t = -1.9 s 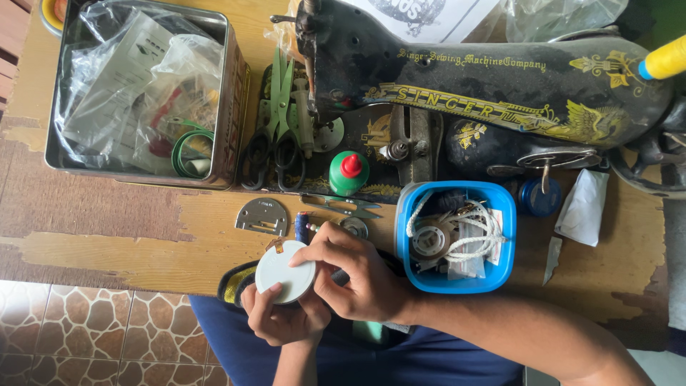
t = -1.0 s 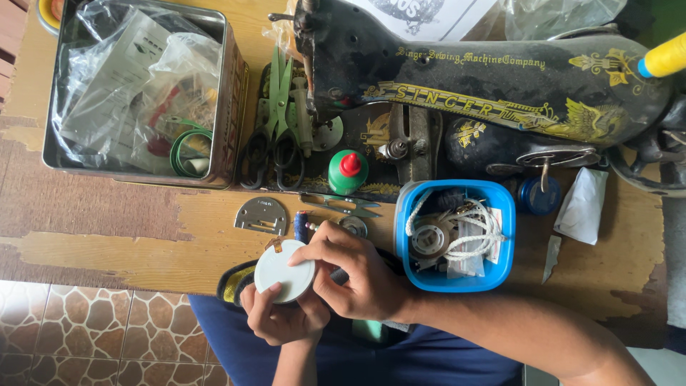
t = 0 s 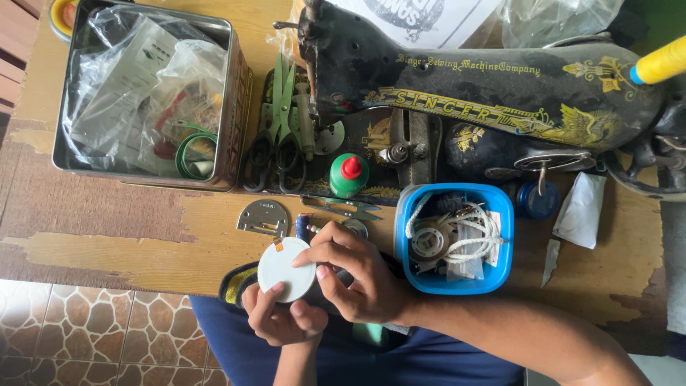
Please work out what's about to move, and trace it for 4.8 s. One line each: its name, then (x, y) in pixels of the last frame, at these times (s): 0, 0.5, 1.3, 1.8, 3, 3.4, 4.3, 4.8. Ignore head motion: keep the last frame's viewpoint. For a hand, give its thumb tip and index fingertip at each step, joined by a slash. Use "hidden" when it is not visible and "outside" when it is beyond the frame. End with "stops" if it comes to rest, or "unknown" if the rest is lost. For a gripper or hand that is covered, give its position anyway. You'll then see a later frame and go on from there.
round white disc with gold ribbon tab: (286, 269) (284, 267) (282, 268) (283, 269) (286, 269) (285, 267) (305, 259) (305, 264)
left hand: (297, 300)/(272, 289) (304, 289)/(274, 285) (301, 290)/(280, 285) (301, 291)/(281, 287) (302, 283)/(279, 292) (295, 282)/(248, 290) (333, 265)/(265, 259) (338, 269)/(262, 255)
right hand: (320, 269)/(301, 263) (319, 268)/(302, 267) (312, 271)/(299, 266) (312, 272)/(299, 267) (314, 270)/(304, 246) (309, 274)/(299, 233) (318, 273)/(321, 234) (315, 281)/(313, 253)

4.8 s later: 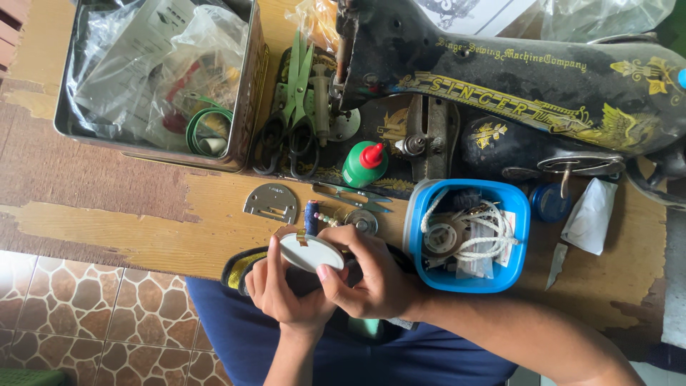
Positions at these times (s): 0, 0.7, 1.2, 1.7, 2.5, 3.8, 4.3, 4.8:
right hand: (321, 272)/(320, 242) (314, 277)/(308, 262) (314, 277)/(308, 262) (315, 266)/(298, 241) (323, 264)/(309, 233) (307, 276)/(299, 251) (322, 254)/(311, 242) (329, 252)/(318, 240)

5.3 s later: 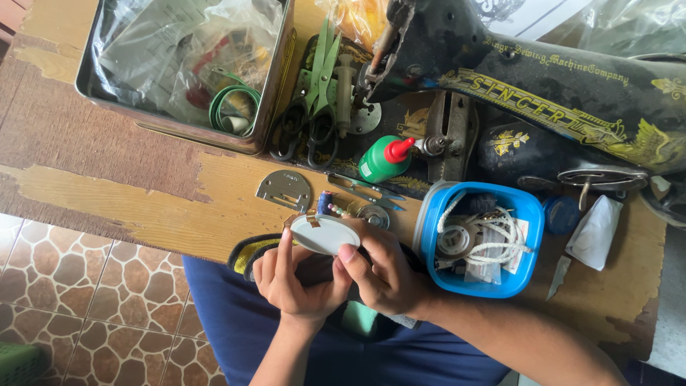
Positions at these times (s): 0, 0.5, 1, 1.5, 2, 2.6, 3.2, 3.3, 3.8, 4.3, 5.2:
round white disc with gold ribbon tab: (325, 235) (325, 235) (326, 235) (323, 236) (319, 239) (319, 240) (316, 244) stops
left hand: (340, 254)/(280, 229) (340, 254)/(280, 230) (339, 255)/(280, 231) (336, 255)/(279, 238) (331, 256)/(274, 240) (329, 257)/(275, 238) (327, 259)/(272, 245) (325, 260)/(271, 250) (321, 264)/(272, 258) (327, 262)/(273, 250) (324, 260)/(273, 250)
right hand: (343, 248)/(325, 234) (343, 248)/(325, 231) (342, 249)/(326, 234) (336, 252)/(329, 249) (332, 257)/(327, 255) (331, 256)/(326, 254) (328, 261)/(323, 253) (328, 262)/(324, 254) (327, 263)/(319, 248) (327, 261)/(325, 254) (329, 260)/(323, 253)

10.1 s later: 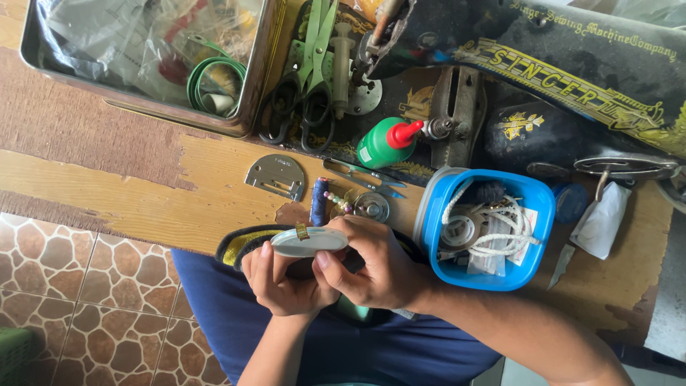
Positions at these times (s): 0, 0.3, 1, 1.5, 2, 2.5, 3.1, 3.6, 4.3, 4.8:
round white disc with gold ribbon tab: (309, 241) (309, 241) (307, 243) (310, 238) (324, 239) (327, 236) (315, 232) stops
left hand: (321, 253)/(262, 249) (321, 253)/(264, 250) (319, 253)/(261, 254) (327, 249)/(264, 243) (351, 262)/(279, 230) (351, 262)/(283, 224) (336, 241)/(267, 231) stops
right hand: (319, 261)/(320, 247) (320, 260)/(319, 246) (317, 260)/(315, 241) (323, 255)/(322, 242) (339, 251)/(332, 249) (347, 248)/(334, 202) (338, 245)/(327, 222) (332, 247)/(324, 225) stops

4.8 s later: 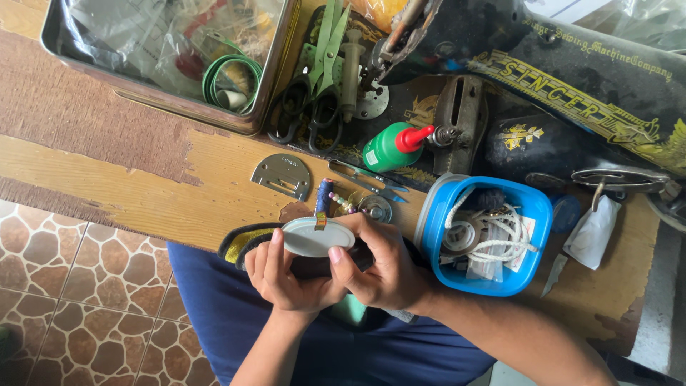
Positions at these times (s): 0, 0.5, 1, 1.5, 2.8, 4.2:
round white disc with gold ribbon tab: (317, 237) (319, 238) (311, 248) (321, 237) (324, 217) (342, 236)
left hand: (335, 249)/(270, 235) (338, 249)/(272, 237) (334, 257)/(265, 260) (343, 251)/(277, 236) (348, 234)/(278, 212) (362, 275)/(308, 228)
right hand: (334, 251)/(328, 233) (335, 253)/(330, 235) (330, 257)/(327, 236) (339, 249)/(336, 232) (364, 213)/(339, 213) (361, 247)/(363, 237)

